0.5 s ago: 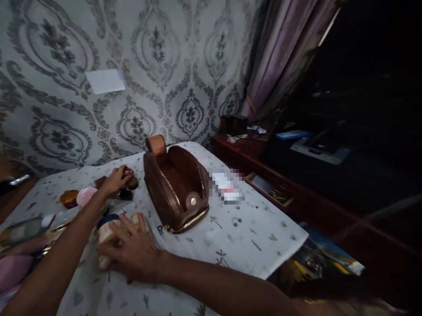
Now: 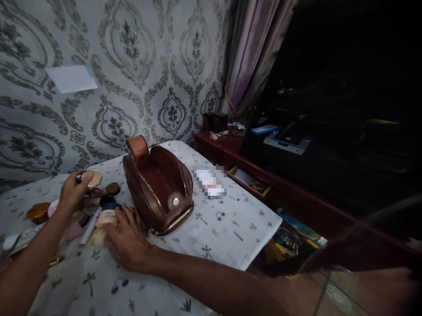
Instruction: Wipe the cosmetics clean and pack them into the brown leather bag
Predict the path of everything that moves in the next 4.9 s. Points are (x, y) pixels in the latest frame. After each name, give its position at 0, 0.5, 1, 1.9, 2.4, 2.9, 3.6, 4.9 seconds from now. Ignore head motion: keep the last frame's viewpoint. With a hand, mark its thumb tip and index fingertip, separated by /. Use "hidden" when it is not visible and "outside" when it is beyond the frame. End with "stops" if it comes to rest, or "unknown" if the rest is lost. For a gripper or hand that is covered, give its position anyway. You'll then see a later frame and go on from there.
red jar with rose-gold lid: (90, 180) (98, 233) (99, 242) (106, 237) (108, 235) (111, 230) stops
blue wiping cloth: hidden hidden hidden (20, 216) (20, 216) (20, 216) outside outside
round pink compact: (54, 208) (54, 208) (54, 208) (54, 208) (47, 207) hidden hidden outside
left hand: (91, 172)/(87, 172) (97, 219)/(106, 217) (38, 267)/(32, 244) (2, 204)/(1, 202) (67, 218)/(69, 208) (13, 208)/(22, 201) (5, 232)/(20, 221) (19, 259)/(37, 243)
right hand: (108, 239)/(104, 226) (92, 256)/(105, 211) (96, 254)/(96, 233) (95, 253)/(101, 226) (99, 249)/(104, 223) (101, 244)/(108, 219) stops

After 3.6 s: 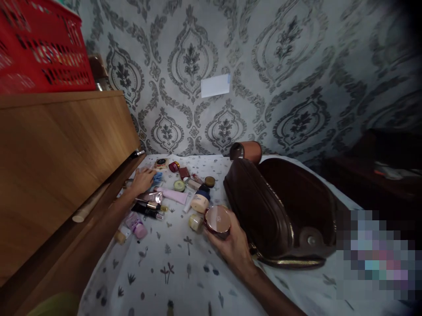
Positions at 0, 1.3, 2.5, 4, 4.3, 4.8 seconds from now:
red jar with rose-gold lid: (218, 220) (220, 224) (231, 217) (203, 232) (205, 236) (209, 235)
blue wiping cloth: (158, 178) (168, 203) (205, 222) (198, 244) (202, 253) (200, 255)
left hand: (152, 179)/(157, 176) (160, 200)/(167, 196) (199, 214)/(208, 214) (202, 242)/(200, 221) (203, 243)/(203, 229) (196, 235)/(199, 219)
right hand: (206, 225)/(215, 210) (208, 228)/(218, 210) (215, 221)/(228, 212) (199, 246)/(201, 214) (197, 248)/(199, 226) (200, 245)/(199, 218)

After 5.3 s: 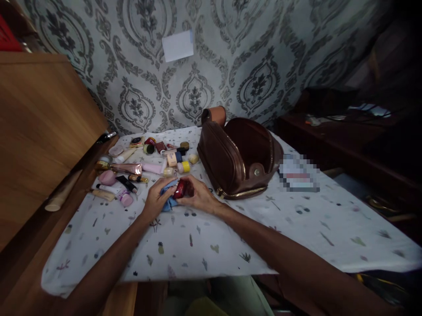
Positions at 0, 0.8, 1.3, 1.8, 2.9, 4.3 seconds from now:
red jar with rose-gold lid: (184, 189) (183, 186) (183, 192) (178, 200) (182, 194) (182, 191)
left hand: (175, 187)/(177, 180) (174, 195)/(175, 177) (176, 195)/(179, 181) (168, 185)/(167, 192) (175, 196)/(175, 191) (175, 196)/(175, 189)
right hand: (176, 201)/(179, 182) (183, 182)/(180, 180) (180, 192)/(178, 188) (174, 212)/(170, 191) (173, 207)/(174, 187) (179, 193)/(178, 181)

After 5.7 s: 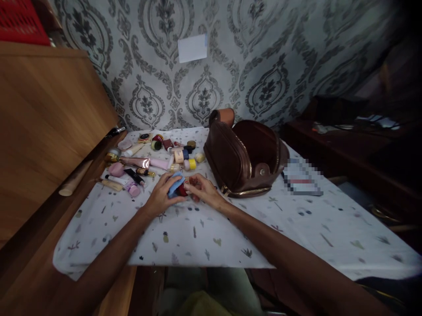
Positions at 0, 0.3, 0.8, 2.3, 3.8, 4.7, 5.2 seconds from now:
red jar with rose-gold lid: (184, 187) (188, 185) (186, 189) (191, 185) (203, 178) (196, 181) (199, 182)
blue wiping cloth: (175, 185) (176, 185) (176, 187) (180, 185) (193, 182) (183, 201) (182, 201)
left hand: (186, 196)/(182, 178) (182, 191)/(183, 177) (186, 195)/(184, 182) (186, 191)/(187, 183) (187, 197)/(203, 190) (188, 187)/(186, 178) (187, 185)/(185, 180)
right hand: (184, 185)/(187, 183) (187, 190)/(185, 173) (188, 188)/(188, 184) (191, 190)/(189, 178) (202, 171)/(202, 182) (191, 189)/(195, 173) (192, 192)/(199, 174)

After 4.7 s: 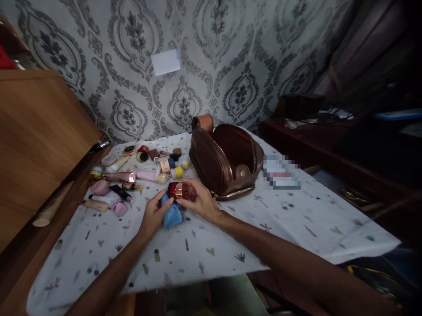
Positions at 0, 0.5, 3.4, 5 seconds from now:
blue wiping cloth: (171, 213) (169, 213) (170, 162) (158, 181)
left hand: (173, 198)/(172, 188) (172, 196)/(171, 190) (169, 169)/(176, 159) (151, 179)/(159, 173)
right hand: (177, 200)/(180, 183) (177, 203)/(183, 183) (204, 119)/(208, 112) (175, 185)/(171, 183)

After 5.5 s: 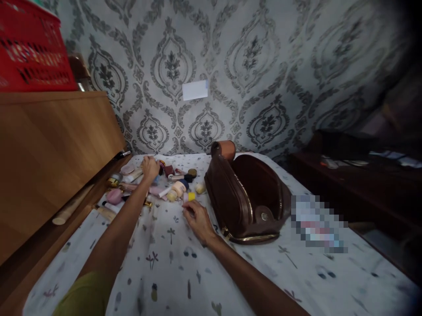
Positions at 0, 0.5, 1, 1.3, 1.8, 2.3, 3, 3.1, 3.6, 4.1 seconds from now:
blue wiping cloth: (161, 185) (155, 174) (157, 194) (157, 240) (185, 223) (159, 215) (176, 229) (173, 229) (162, 222) (166, 223)
small red jar with amber-gold lid: (160, 164) (161, 163) (164, 175) (177, 222) (179, 223) (180, 223) (184, 232) (183, 232) (173, 237) (181, 228)
left hand: (159, 160)/(155, 157) (165, 161)/(163, 158) (166, 179)/(161, 172) (164, 218)/(164, 212) (180, 233)/(187, 218) (161, 211)/(162, 210) (177, 234)/(184, 220) (173, 231)/(179, 215) (166, 222)/(169, 213) (177, 230)/(173, 218)
right hand: (185, 210)/(181, 209) (186, 210)/(182, 209) (181, 210)/(182, 195) (171, 235)/(171, 207) (174, 235)/(182, 199) (173, 235)/(180, 199) (173, 236)/(172, 219) (172, 238)/(171, 217) (170, 246)/(167, 227) (172, 240)/(176, 219)

